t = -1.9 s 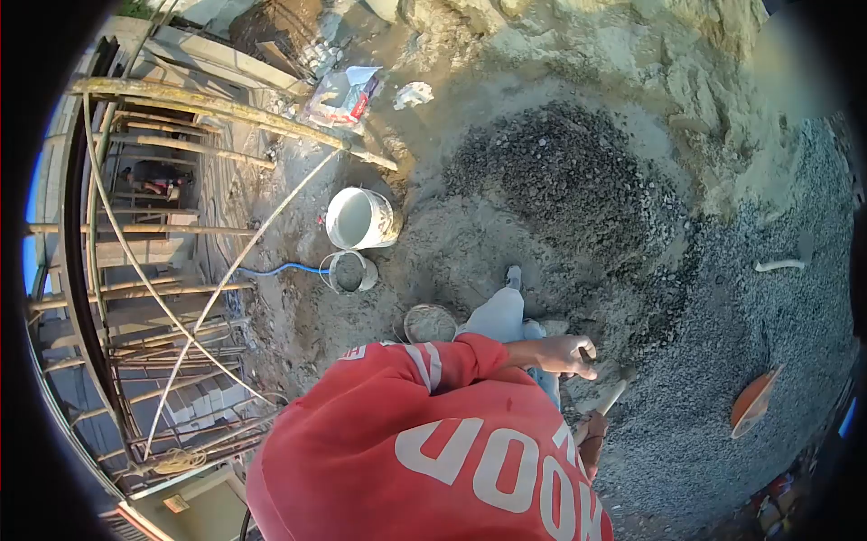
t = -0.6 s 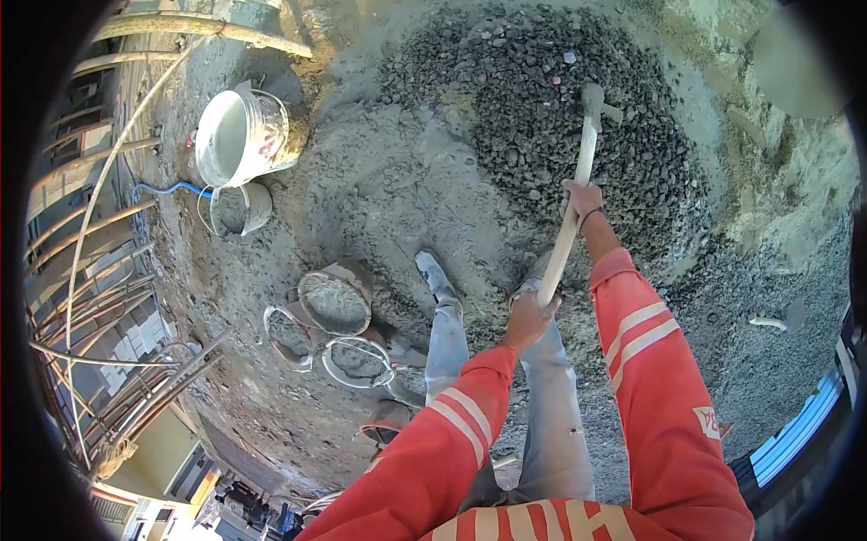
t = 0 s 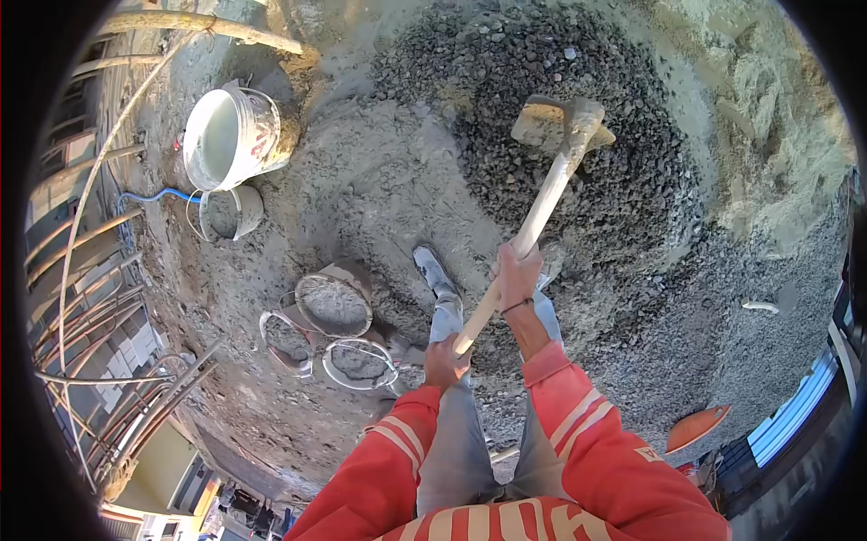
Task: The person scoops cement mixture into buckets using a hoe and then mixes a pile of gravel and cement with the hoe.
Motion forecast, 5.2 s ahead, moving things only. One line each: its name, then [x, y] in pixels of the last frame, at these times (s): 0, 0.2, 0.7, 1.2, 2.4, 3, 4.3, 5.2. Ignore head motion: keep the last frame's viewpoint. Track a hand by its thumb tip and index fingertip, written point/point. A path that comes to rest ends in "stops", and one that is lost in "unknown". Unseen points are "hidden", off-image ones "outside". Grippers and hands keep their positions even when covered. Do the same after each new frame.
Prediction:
wooden-handled hoe: [546, 200] [711, 132] [563, 116] [509, 190] [517, 216] [483, 117] [433, 209] [576, 85]
left hand: [476, 341]/[470, 334] [571, 283]/[564, 276] [539, 224]/[525, 227] [464, 330]/[452, 328] [480, 322]/[469, 324] [404, 338]/[395, 329] [432, 350]/[429, 347] [596, 183]/[590, 201]
right hand: [508, 238]/[515, 238] [645, 157]/[657, 145] [554, 118]/[559, 126] [478, 235]/[487, 233] [506, 228]/[509, 232] [350, 249]/[371, 234] [416, 240]/[426, 243] [565, 83]/[573, 93]

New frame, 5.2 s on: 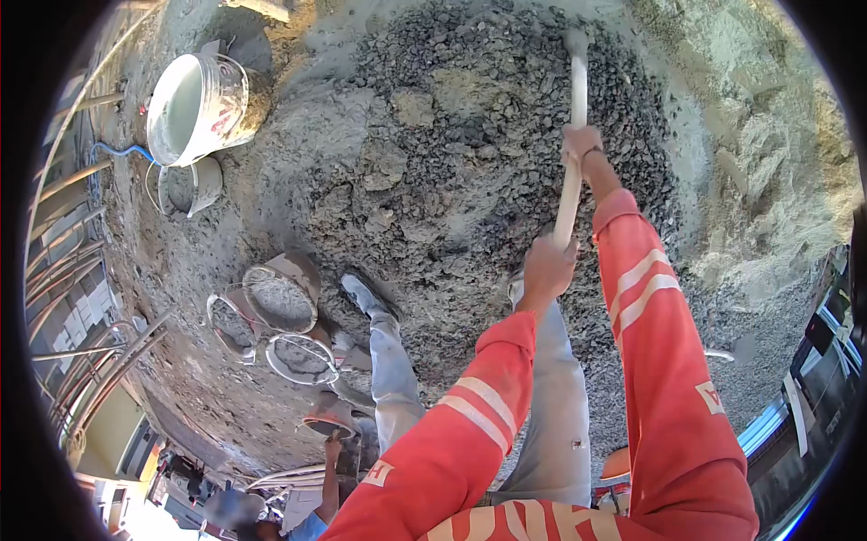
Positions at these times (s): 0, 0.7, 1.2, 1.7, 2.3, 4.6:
wooden-handled hoe: [578, 115] [496, 145] [415, 228] [792, 61] [600, 179] [404, 37]
left hand: [575, 230]/[563, 247] [472, 262]/[466, 273] [369, 359]/[368, 356] [735, 161]/[711, 157] [565, 288]/[549, 297] outside
right hand: [566, 108]/[572, 120] [491, 149]/[493, 156] [378, 261]/[387, 261] unknown

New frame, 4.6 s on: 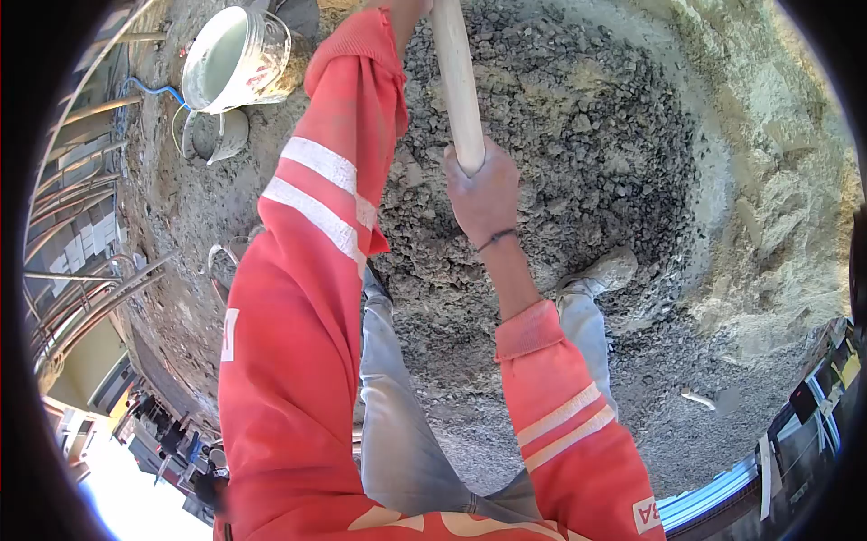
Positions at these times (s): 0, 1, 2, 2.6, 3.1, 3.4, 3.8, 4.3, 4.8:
wooden-handled hoe: [450, 27] [425, 272] [428, 264] [372, 170] [367, 45] [376, 45] [395, 191] [385, 240] [428, 17]
left hand: outside [171, 365]/[147, 307] [160, 265]/[168, 232] [396, 172]/[388, 185] [389, 61]/[347, 48] [409, 71]/[375, 63] [419, 191]/[412, 192] [408, 290]/[400, 291] [446, 36]/[412, 22]
right hand: [456, 161]/[468, 161] [434, 389]/[451, 379] [441, 387]/[458, 375] [426, 331]/[434, 313] [385, 131]/[394, 124] [401, 153]/[412, 145] [418, 337]/[432, 323] [429, 400]/[437, 389] [435, 92]/[442, 79]

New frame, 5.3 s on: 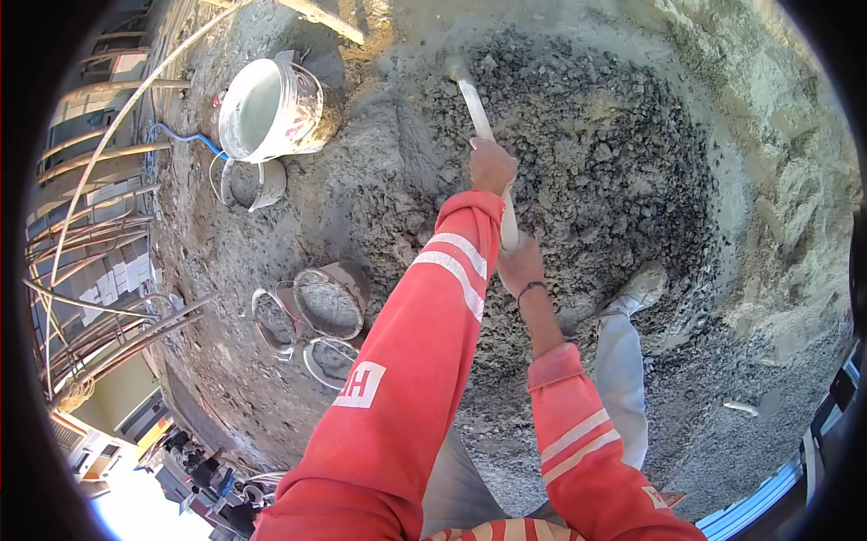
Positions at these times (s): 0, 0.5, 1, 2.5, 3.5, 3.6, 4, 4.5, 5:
wooden-handled hoe: [484, 131] [470, 322] outside [477, 312] [472, 370] [488, 299] [470, 248] [481, 237] [389, 241]
left hand: [509, 154]/[477, 143] [487, 333]/[481, 339] [619, 3]/outside [491, 328]/[477, 324] [505, 357]/[500, 363] [507, 289]/[504, 294] [488, 254]/[482, 254] [488, 238]/[480, 236] [401, 281]/[396, 278]
right hand: [498, 247]/[504, 235] [475, 452]/[485, 440] [571, 201]/[582, 188] [481, 418]/[490, 409] [612, 496]/[614, 482] [557, 443]/[561, 427] [497, 399]/[506, 383] [498, 373]/[506, 360] [448, 392]/[452, 376]

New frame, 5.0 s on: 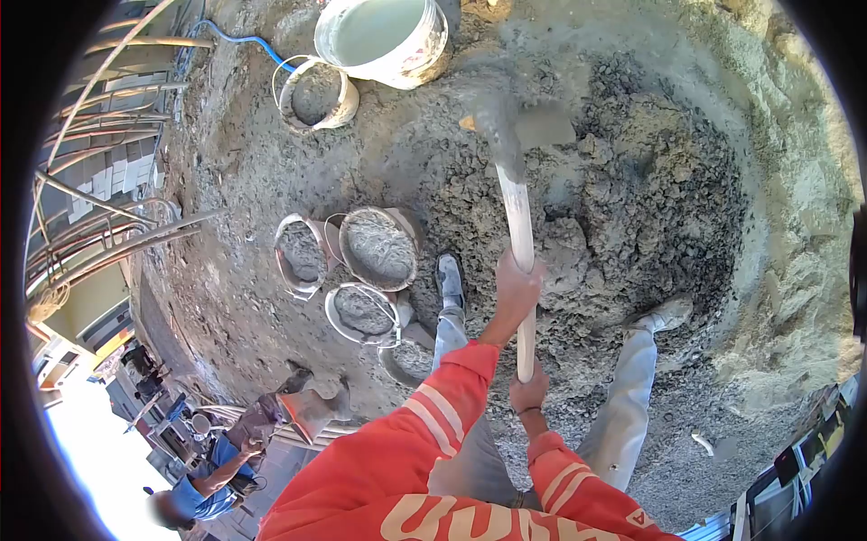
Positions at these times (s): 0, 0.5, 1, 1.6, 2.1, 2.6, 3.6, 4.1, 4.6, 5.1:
wooden-handled hoe: [516, 210] [497, 124] [564, 277] [389, 192] [502, 254] [625, 371] [627, 251] [588, 326] [559, 385] [564, 242]
left hand: [542, 255]/[531, 250] [511, 148]/[485, 133] [568, 252]/[566, 254] [410, 185]/[400, 191] [515, 244]/[506, 250] [612, 344]/[609, 349] [624, 262]/[611, 246] [585, 298]/[585, 300] [566, 356]/[561, 358] [576, 244]/[571, 240]
right hand: [518, 367]/[527, 353] [501, 241]/[508, 232] [619, 403]/[627, 384] [496, 293]/[497, 270] [568, 354]/[574, 333] [715, 407]/[716, 395] [596, 368]/[601, 363] [612, 455]/[623, 438] [654, 458]/[654, 447] [551, 382]/[556, 369]

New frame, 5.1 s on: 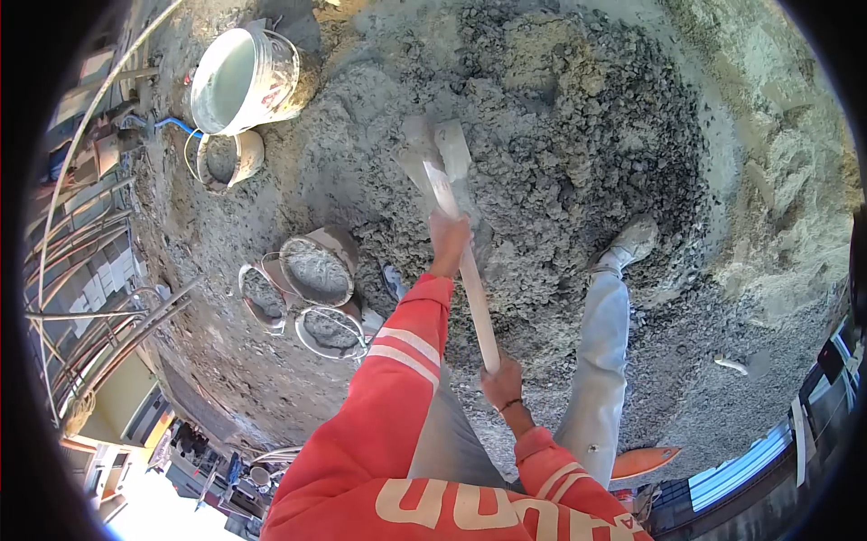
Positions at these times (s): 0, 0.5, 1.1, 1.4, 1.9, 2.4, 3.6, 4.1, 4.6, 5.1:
wooden-handled hoe: [450, 211] [505, 27] [535, 185] [506, 222] [498, 14] [520, 38] [366, 88] [497, 266] [510, 348] [355, 238]
left hand: [464, 208]/[458, 205] [511, 29]/[494, 26] [549, 221]/[530, 210] [532, 270]/[517, 256] [507, 25]/[477, 1] [541, 76]/[506, 41] [393, 100]/[378, 102] [500, 234]/[497, 236] [531, 327]/[527, 334] [355, 214]/[353, 218]
right hand: [486, 360]/[491, 345] [531, 143]/[531, 129] [514, 333]/[520, 325] [502, 367]/[509, 355] [512, 87]/[512, 79] [532, 145]/[535, 143] [441, 233]/[445, 212] [560, 385]/[566, 366] [632, 444]/[631, 436] [459, 353]/[459, 329]

